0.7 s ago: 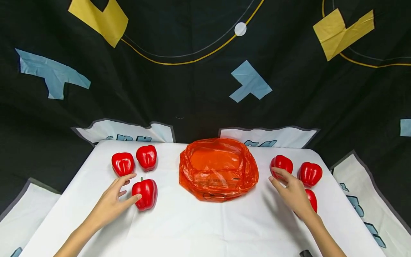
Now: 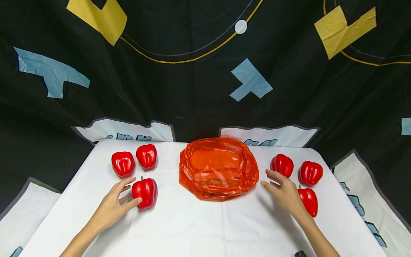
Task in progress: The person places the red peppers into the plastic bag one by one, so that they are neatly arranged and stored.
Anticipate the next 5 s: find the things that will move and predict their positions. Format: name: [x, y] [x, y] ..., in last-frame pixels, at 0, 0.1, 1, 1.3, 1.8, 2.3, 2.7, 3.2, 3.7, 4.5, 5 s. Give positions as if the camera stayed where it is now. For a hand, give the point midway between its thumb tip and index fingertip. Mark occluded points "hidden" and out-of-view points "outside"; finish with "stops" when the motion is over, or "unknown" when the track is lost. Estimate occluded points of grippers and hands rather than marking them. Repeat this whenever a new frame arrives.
red bell pepper: [145, 193] [145, 193] [145, 193] [145, 193] [145, 193] [145, 193] [145, 193] [146, 192] [155, 183] [169, 169] [181, 164]
left hand: [136, 187] [136, 188] [137, 188] [137, 188] [137, 189] [137, 188] [138, 188] [139, 186] [148, 178] [161, 164] [173, 160]
right hand: [258, 176] [258, 176] [251, 174] stops

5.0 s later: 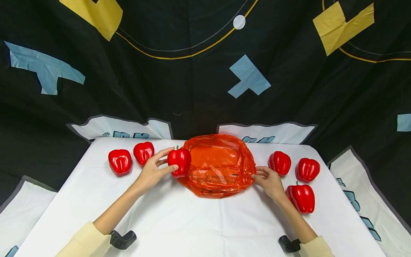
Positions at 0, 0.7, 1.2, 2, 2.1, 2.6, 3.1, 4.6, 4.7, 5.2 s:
red bell pepper: [179, 162] [196, 158] [208, 155] [220, 150] [222, 150] [226, 150] [229, 151] stops
left hand: [172, 157] [191, 153] [203, 150] [216, 145] [217, 145] [222, 144] [225, 145] stops

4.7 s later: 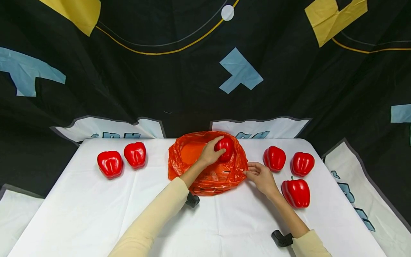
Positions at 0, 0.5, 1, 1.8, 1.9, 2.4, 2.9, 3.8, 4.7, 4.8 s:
left hand: [219, 143] [219, 143] [215, 143] [189, 140] [184, 139] [161, 138] [127, 136] [99, 153] [102, 157] [102, 157]

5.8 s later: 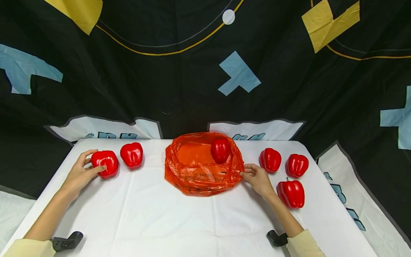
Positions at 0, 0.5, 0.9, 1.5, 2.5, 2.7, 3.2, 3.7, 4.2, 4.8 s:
red bell pepper: [105, 163] [103, 155] [120, 151] [145, 146] [176, 147] [182, 149] [192, 150] [198, 150] [201, 150] [203, 150]
left hand: [98, 157] [96, 146] [112, 142] [137, 138] [169, 140] [175, 142] [186, 144] [192, 144] [195, 144] [196, 144]

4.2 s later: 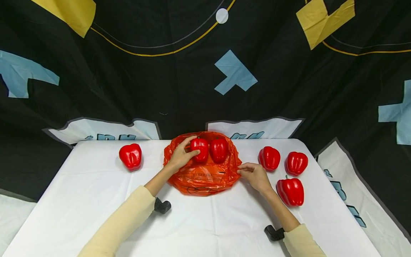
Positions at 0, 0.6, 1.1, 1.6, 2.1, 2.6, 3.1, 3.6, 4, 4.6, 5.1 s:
left hand: [193, 144] [195, 144] [195, 143] [195, 143] [195, 142] [195, 143] [188, 143] [174, 142] [153, 137] [124, 137] [121, 145]

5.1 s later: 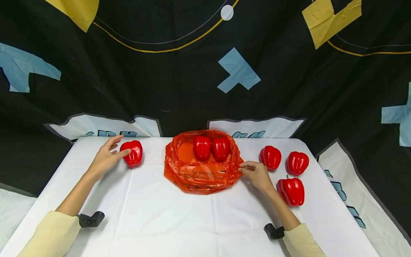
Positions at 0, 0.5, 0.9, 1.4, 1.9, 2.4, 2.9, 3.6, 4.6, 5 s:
red bell pepper: [132, 153] [131, 153] [131, 153] [131, 152] [141, 147] [159, 141] [173, 142] [180, 143] [184, 146] [184, 146]
left hand: [123, 142] [126, 146] [126, 146] [126, 146] [135, 142] [153, 137] [167, 137] [174, 139] [179, 141] [179, 141]

